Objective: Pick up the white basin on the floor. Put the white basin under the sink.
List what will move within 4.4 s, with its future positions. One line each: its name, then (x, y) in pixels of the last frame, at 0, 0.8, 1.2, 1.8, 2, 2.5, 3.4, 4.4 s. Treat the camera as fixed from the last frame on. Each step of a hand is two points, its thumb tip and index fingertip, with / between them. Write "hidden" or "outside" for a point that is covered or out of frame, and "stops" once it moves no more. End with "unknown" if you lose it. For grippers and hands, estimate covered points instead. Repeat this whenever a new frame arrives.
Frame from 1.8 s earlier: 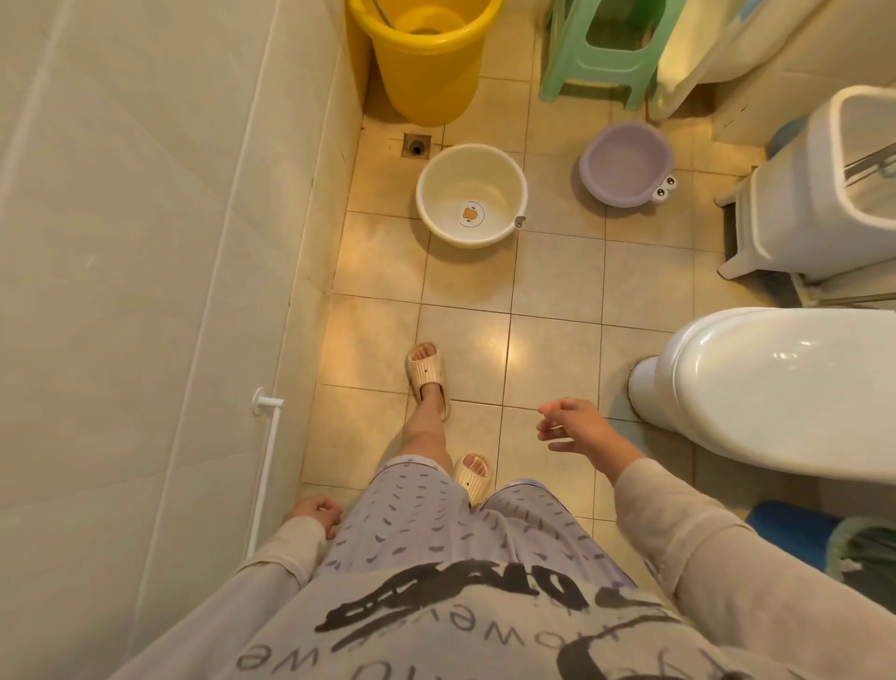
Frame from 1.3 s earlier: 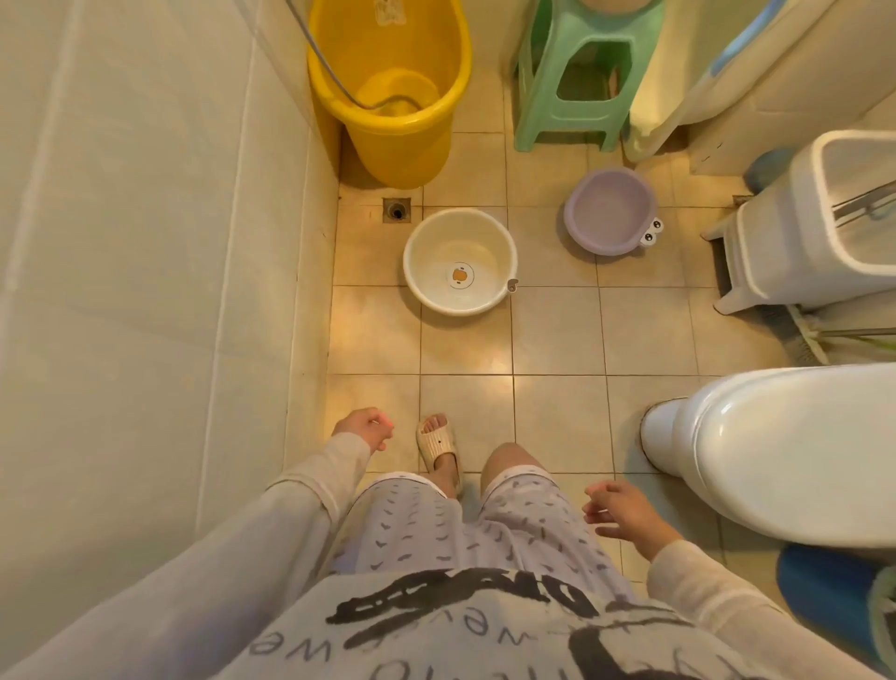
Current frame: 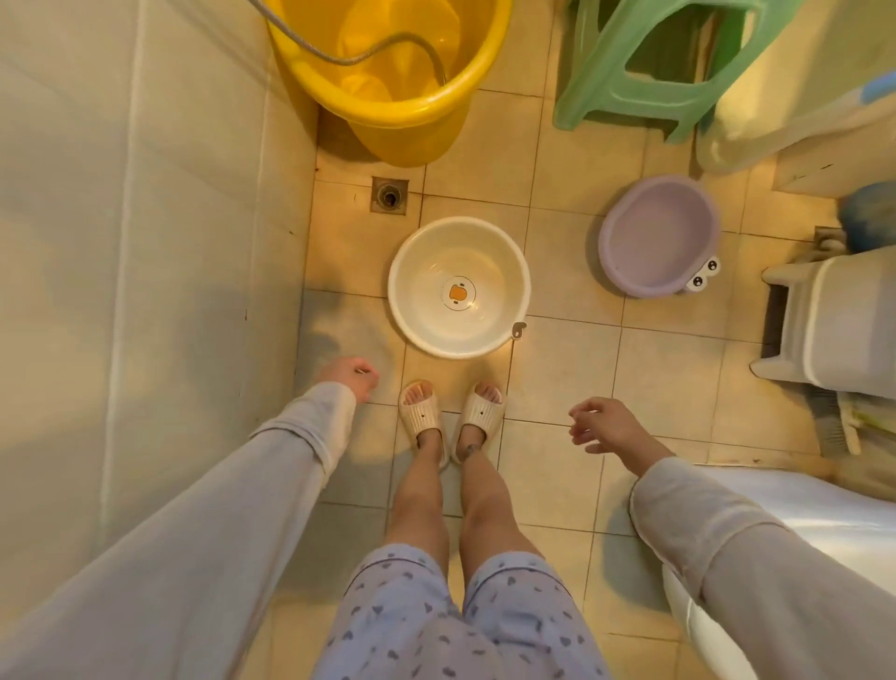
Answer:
white basin with duck print: (459, 287) (461, 280) (455, 300) (485, 333) (510, 360) (570, 422) outside outside
left hand: (372, 379)/(374, 381) (414, 341)/(415, 344) (383, 293)/(385, 290) (341, 332)/(351, 318) (324, 359)/(335, 330) (385, 350)/(398, 319) outside outside
right hand: (579, 415)/(569, 417) (522, 306)/(539, 298) (525, 330)/(532, 319) (629, 374)/(630, 351) (697, 413)/(705, 379) (772, 562)/(781, 519) outside outside

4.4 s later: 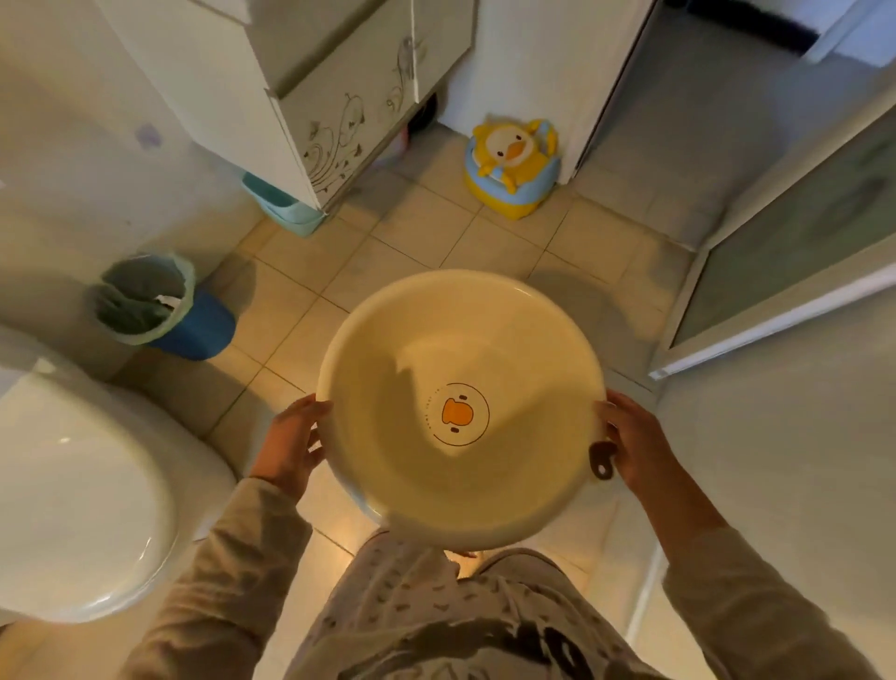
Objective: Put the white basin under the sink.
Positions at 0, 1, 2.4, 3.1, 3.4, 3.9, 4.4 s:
white basin with duck print: (462, 408) (589, 169) (491, 111) (453, 210) (416, 211) (387, 201) (389, 206)
left hand: (328, 401)/(337, 392) (491, 135)/(491, 140) (444, 146)/(437, 147) (432, 244)/(427, 250) (402, 245)/(399, 251) (373, 233)/(369, 233) (417, 238)/(418, 244)
right hand: (594, 405)/(590, 388) (692, 192)/(689, 191) (539, 76)/(531, 84) (478, 173)/(476, 176) (441, 178)/(438, 179) (417, 175)/(415, 169) (450, 165)/(446, 167)

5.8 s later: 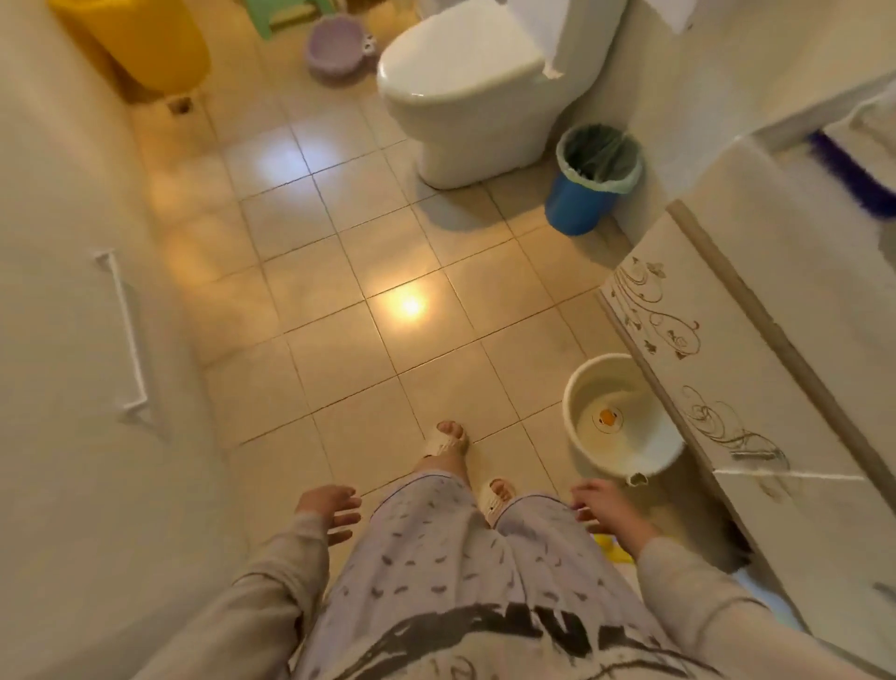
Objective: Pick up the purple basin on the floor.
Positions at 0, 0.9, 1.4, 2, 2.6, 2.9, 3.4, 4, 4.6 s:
left hand: (349, 492)/(361, 500) (222, 343)/(231, 344) (220, 263)/(234, 273) (202, 167)/(213, 182) (146, 25)/(153, 31) (156, 22)/(160, 27) outside outside outside
right hand: (581, 497)/(575, 499) (460, 325)/(458, 328) (416, 211)/(414, 216) (361, 83)/(358, 89) (342, 42)/(339, 46) outside outside outside outside

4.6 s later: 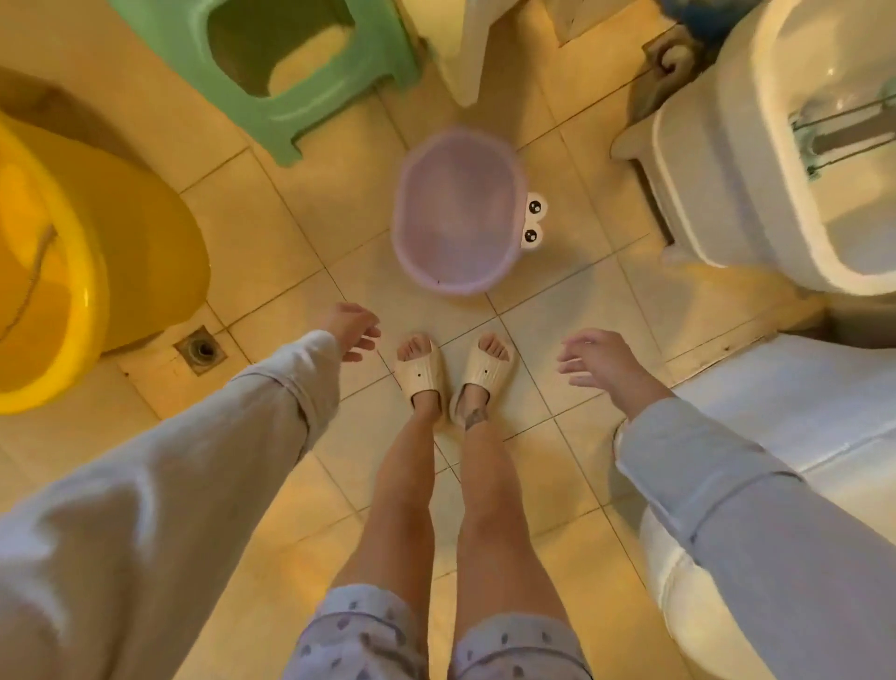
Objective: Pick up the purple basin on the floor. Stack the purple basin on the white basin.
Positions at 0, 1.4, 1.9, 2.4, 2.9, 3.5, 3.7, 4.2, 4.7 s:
purple basin with cartoon eyes: (461, 212) (480, 303) (530, 420) (598, 532) outside outside outside outside outside
left hand: (375, 319)/(381, 321) (378, 355)/(382, 344) (329, 453)/(338, 415) (377, 477)/(387, 481) outside outside outside outside outside
right hand: (570, 350)/(561, 345) (582, 361)/(584, 338) (678, 530)/(686, 491) (680, 667)/(693, 631) outside outside outside outside outside

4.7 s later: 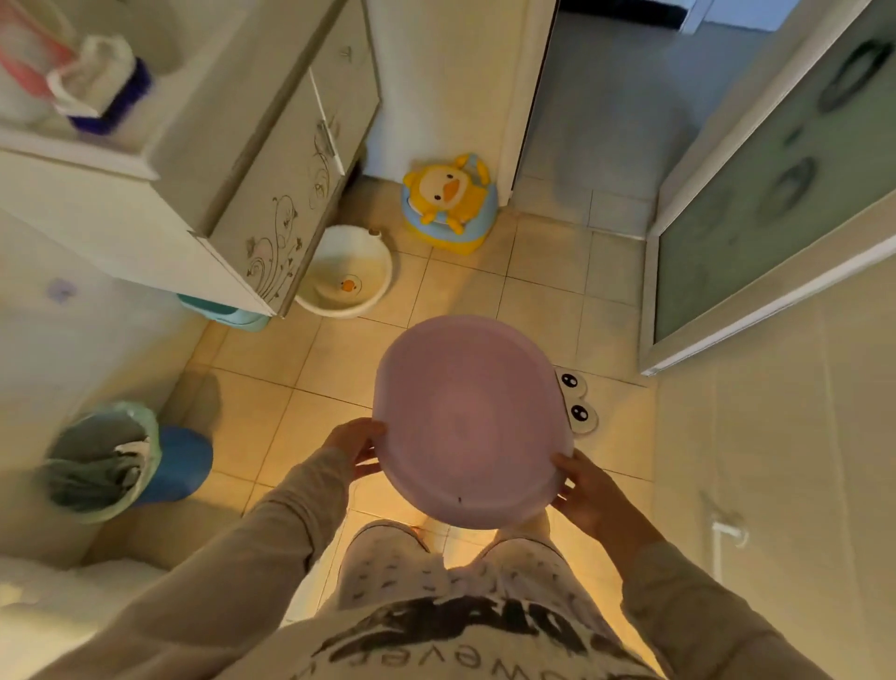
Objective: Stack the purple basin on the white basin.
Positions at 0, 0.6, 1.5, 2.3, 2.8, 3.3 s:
purple basin with cartoon eyes: (472, 421) (521, 268) (437, 167) (400, 204) (356, 254) (345, 267)
left hand: (393, 432)/(391, 427) (464, 310)/(466, 308) (409, 201)/(407, 204) (425, 209)/(429, 224) (373, 272)/(373, 274) (363, 288)/(365, 294)
right hand: (548, 457)/(544, 444) (588, 266)/(579, 258) (483, 139)/(479, 151) (418, 167)/(416, 172) (383, 239)/(382, 233) (372, 255)/(370, 254)

